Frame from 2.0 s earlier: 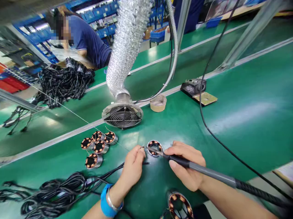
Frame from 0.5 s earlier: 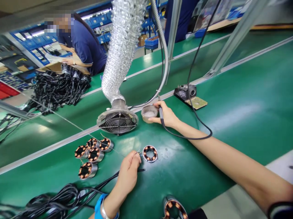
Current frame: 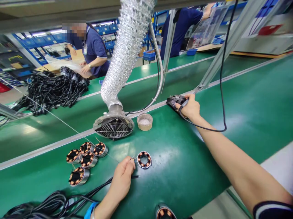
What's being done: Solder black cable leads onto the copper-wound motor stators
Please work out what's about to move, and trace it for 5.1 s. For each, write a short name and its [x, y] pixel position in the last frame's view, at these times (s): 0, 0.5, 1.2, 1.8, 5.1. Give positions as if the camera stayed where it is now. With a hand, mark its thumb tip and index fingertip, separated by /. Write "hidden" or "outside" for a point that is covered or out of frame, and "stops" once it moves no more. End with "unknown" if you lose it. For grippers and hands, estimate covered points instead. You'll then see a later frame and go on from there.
soldering iron: [184, 105] [174, 122] [147, 165] [146, 162] hidden
soldering iron stand with sponge tray: [177, 103] [160, 119] stops
bundle of black power cables: [50, 208] outside outside outside [41, 206]
thin solder wire: [66, 125] [55, 124] [72, 114] [69, 121] outside
left hand: [135, 159]/[133, 170] [131, 159]/[133, 168] [135, 162]/[137, 169] [135, 164]/[136, 168] outside/[30, 206]
right hand: [176, 104]/[185, 98] [161, 120]/[167, 113] [140, 162]/[136, 161] [139, 162]/[133, 155] unknown

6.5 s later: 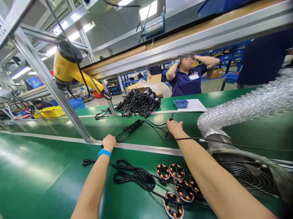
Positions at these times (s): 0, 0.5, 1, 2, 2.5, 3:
soldering iron: [172, 121] [184, 140] [206, 176] outside hidden hidden
copper-wound motor stator: [168, 134] [174, 132] [175, 140] stops
copper-wound motor stator: [174, 206] [174, 206] [174, 206] [174, 206] outside outside
copper-wound motor stator: [184, 191] [184, 191] [184, 191] [184, 191] [182, 206] outside
bundle of black power cables: [134, 175] [134, 175] [134, 175] outside outside outside
left hand: [116, 140]/[113, 138] [122, 135]/[121, 133] [153, 144]/[155, 144] outside/[139, 210] [171, 212]/[178, 213] outside
right hand: [166, 128]/[168, 124] [180, 137]/[175, 130] unknown

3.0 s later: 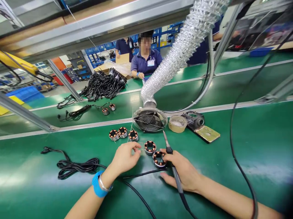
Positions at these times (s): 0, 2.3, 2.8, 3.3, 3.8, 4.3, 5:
soldering iron: [175, 172] hidden hidden hidden [182, 169] [178, 162] [174, 168]
copper-wound motor stator: [159, 159] hidden hidden hidden [171, 163] [168, 159] hidden
bundle of black power cables: [79, 168] [79, 168] [79, 168] [75, 173] [80, 168] [84, 165] [84, 164]

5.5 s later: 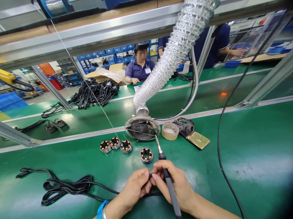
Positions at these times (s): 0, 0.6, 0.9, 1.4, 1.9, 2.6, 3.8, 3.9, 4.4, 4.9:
soldering iron: [168, 180] [167, 188] [167, 183] [167, 176] [167, 181] [190, 182] [209, 185] [210, 191] [213, 195] [213, 197]
copper-wound motor stator: hidden hidden hidden [162, 176] [162, 176] [168, 173] stops
thin solder wire: [104, 112] [104, 112] [113, 114] [100, 122] [101, 116] [110, 116] [116, 118] stops
left hand: [150, 169]/[152, 183] [149, 167]/[146, 176] [152, 174]/[152, 181] [152, 178]/[153, 183] [152, 175]/[151, 183] [151, 171]/[148, 176] [153, 172]/[151, 180] stops
right hand: [157, 176]/[156, 168] [161, 179]/[157, 178] [158, 175]/[154, 172] [159, 176]/[153, 173] [160, 175]/[154, 174] [174, 168]/[167, 161] [184, 179]/[180, 174] [184, 184]/[180, 177] [189, 187]/[183, 179] [189, 189]/[182, 179]

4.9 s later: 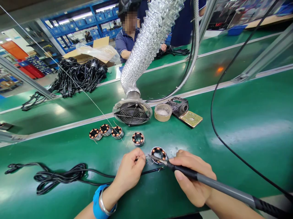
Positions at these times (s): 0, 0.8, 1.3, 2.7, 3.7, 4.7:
soldering iron: [202, 178] [201, 177] [201, 177] [168, 167] [166, 164] [199, 162]
thin solder wire: [95, 105] [95, 105] [95, 105] [90, 105] [88, 108] [92, 105]
right hand: [178, 171]/[171, 164] [177, 171]/[171, 163] [179, 170]/[172, 162] [154, 160]/[147, 157] [154, 155]/[148, 152] [175, 157]/[171, 155]

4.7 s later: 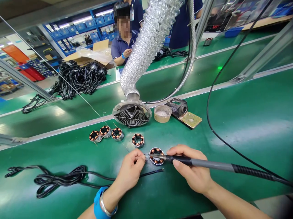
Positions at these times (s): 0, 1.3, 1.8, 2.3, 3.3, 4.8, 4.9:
soldering iron: [198, 163] [202, 177] [202, 177] [170, 172] [170, 175] [181, 175] [193, 176]
copper-wound motor stator: [157, 156] [157, 156] [157, 156] [152, 162] [152, 161] [156, 157] [157, 156]
bundle of black power cables: [61, 179] [62, 179] [61, 179] [58, 182] [56, 184] [60, 182] [60, 182]
thin solder wire: [92, 108] [92, 109] [92, 108] [90, 108] [84, 112] [86, 109] [86, 109]
left hand: [145, 155]/[142, 163] [145, 157]/[142, 164] [144, 156]/[141, 164] [146, 157]/[143, 168] [146, 160]/[144, 169] [145, 156]/[144, 166] [145, 156]/[144, 166]
right hand: [175, 159]/[170, 157] [180, 171]/[172, 165] [179, 168]/[172, 161] [154, 160]/[146, 158] [159, 163]/[149, 160] [165, 161]/[158, 155] [172, 164]/[165, 153]

